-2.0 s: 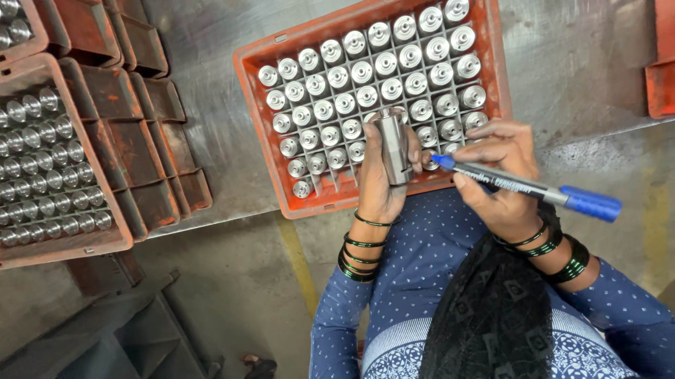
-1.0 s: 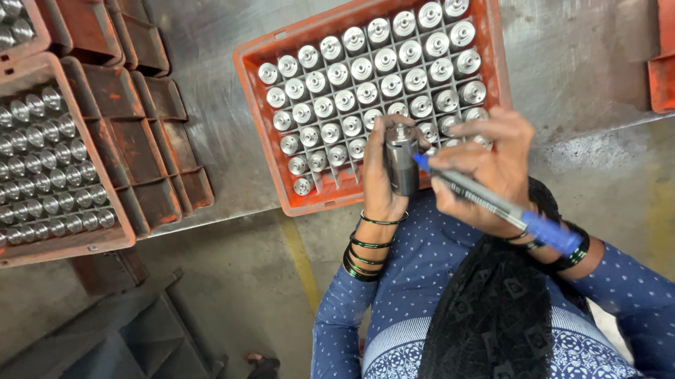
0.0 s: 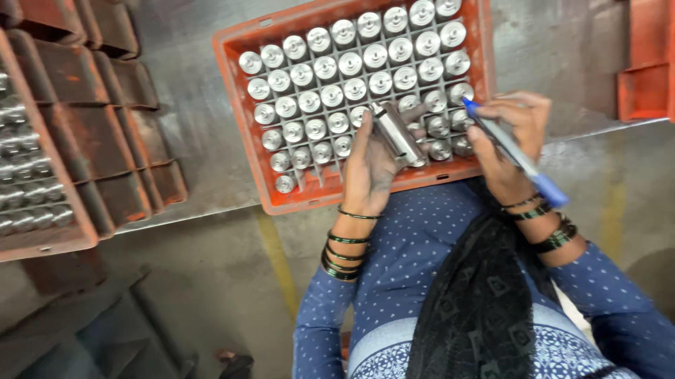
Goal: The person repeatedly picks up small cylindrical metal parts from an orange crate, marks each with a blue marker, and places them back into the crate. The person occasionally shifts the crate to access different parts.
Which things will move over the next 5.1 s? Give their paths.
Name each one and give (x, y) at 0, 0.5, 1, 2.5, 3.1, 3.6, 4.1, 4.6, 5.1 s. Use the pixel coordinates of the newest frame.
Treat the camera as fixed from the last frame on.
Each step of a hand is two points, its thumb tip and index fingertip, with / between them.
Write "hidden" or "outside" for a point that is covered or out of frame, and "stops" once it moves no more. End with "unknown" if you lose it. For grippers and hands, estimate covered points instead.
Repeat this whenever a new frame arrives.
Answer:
blue marker: (514, 152) (484, 137) (486, 137) (469, 142) (497, 175) (492, 211) (479, 237) (501, 223) (485, 146)
cylindrical metal part: (397, 135) (390, 146) (352, 174) (343, 169) stops
cylindrical metal part: (285, 184) (285, 184) (285, 184) (266, 181) (380, 157) (393, 171) (391, 168) (384, 165) (310, 177)
left hand: (366, 114)/(401, 108) (384, 128)/(381, 117) (361, 179)/(349, 164) (265, 205)/(237, 187) (358, 125)/(384, 127) (382, 140)/(395, 139) (376, 130)/(395, 135) (367, 135)/(382, 135) (327, 179)/(316, 170)
right hand: (470, 129)/(486, 113) (459, 131)/(468, 114) (462, 131)/(472, 117) (445, 138)/(451, 119) (453, 153)/(461, 131) (425, 182)/(437, 172) (418, 201)/(426, 191) (432, 198)/(440, 186) (449, 131)/(457, 119)

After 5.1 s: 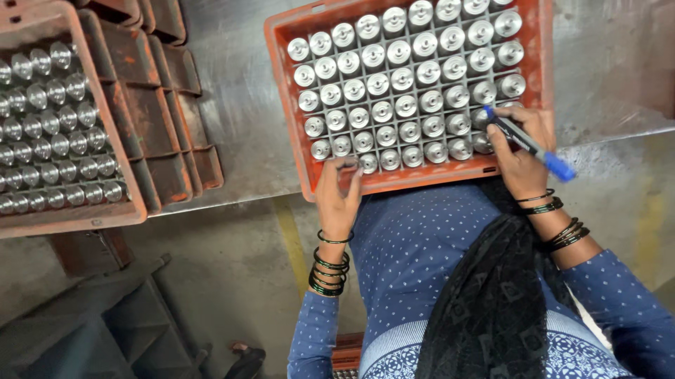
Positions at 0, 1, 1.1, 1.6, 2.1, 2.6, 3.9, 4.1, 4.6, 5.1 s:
blue marker: (528, 143) (394, 117) (370, 134) (262, 103) (253, 116) (270, 128) (517, 42) (433, 115) (464, 126) (417, 150)
faded orange crate of metal parts: (51, 124) (51, 124) (51, 124) (51, 124) (86, 134) (98, 136) (286, 126) (279, 131) (305, 133) (294, 140)
left hand: (360, 171)/(350, 162) (333, 188)/(326, 188) (304, 192)/(298, 194) (200, 207)/(151, 192) (243, 205)/(234, 189) (249, 215)/(239, 202) (251, 99)/(238, 74) (234, 123)/(225, 100) (234, 181)/(215, 189) (218, 193)/(230, 190)
right hand: (490, 127)/(499, 115) (364, 132)/(367, 112) (342, 149)/(340, 128) (237, 124)/(243, 89) (222, 140)/(226, 120) (229, 152)/(249, 129) (443, 72)/(468, 38) (387, 150)/(410, 99) (420, 151)/(441, 110) (375, 173)/(404, 131)

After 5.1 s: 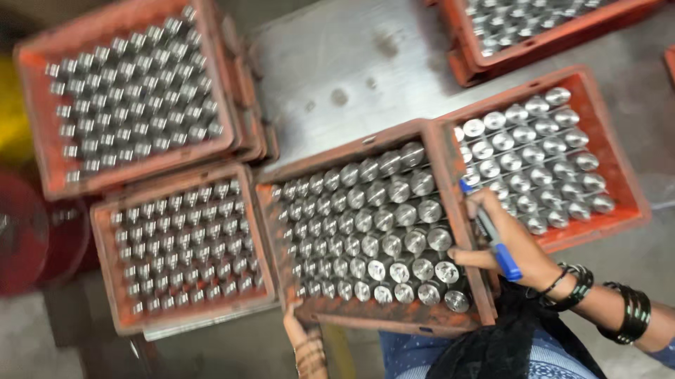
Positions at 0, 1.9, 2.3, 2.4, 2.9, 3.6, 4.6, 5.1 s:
blue marker: (490, 232) hidden (615, 200) (614, 201) (589, 211) (585, 220) (598, 286) (599, 292)
faded orange crate of metal parts: (374, 232) hidden (498, 161) (503, 162) (531, 168) stops
orange crate of metal parts: (185, 247) (182, 252) (182, 247) (183, 249) (221, 250) (238, 248) stops
cylindrical metal part: (409, 144) (409, 144) (409, 144) (409, 144) (409, 144) hidden (476, 243) (476, 240)
left hand: (288, 284)/(294, 280) (278, 236)/(246, 239) (264, 220)/(244, 221) (268, 222)/(246, 225) (304, 218)/(279, 212) (384, 124)/(385, 104) (462, 218)/(466, 217) (457, 213)/(472, 214)

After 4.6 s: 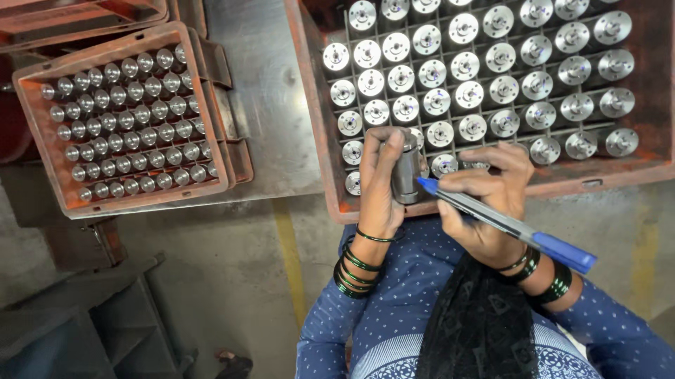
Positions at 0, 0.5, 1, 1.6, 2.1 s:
blue marker: (506, 223) (504, 228) (489, 246) (537, 182) (531, 190)
cylindrical metal part: (362, 15) (362, 15) (362, 15) (362, 15) (323, 11)
left hand: (394, 136)/(400, 137) (389, 129)/(406, 134) (383, 127)/(402, 131) (350, 34)/outside (317, 6)/outside
right hand: (441, 195)/(455, 181) (436, 198)/(450, 184) (433, 203)/(447, 191) (478, 151)/(499, 140) (470, 163)/(489, 150)

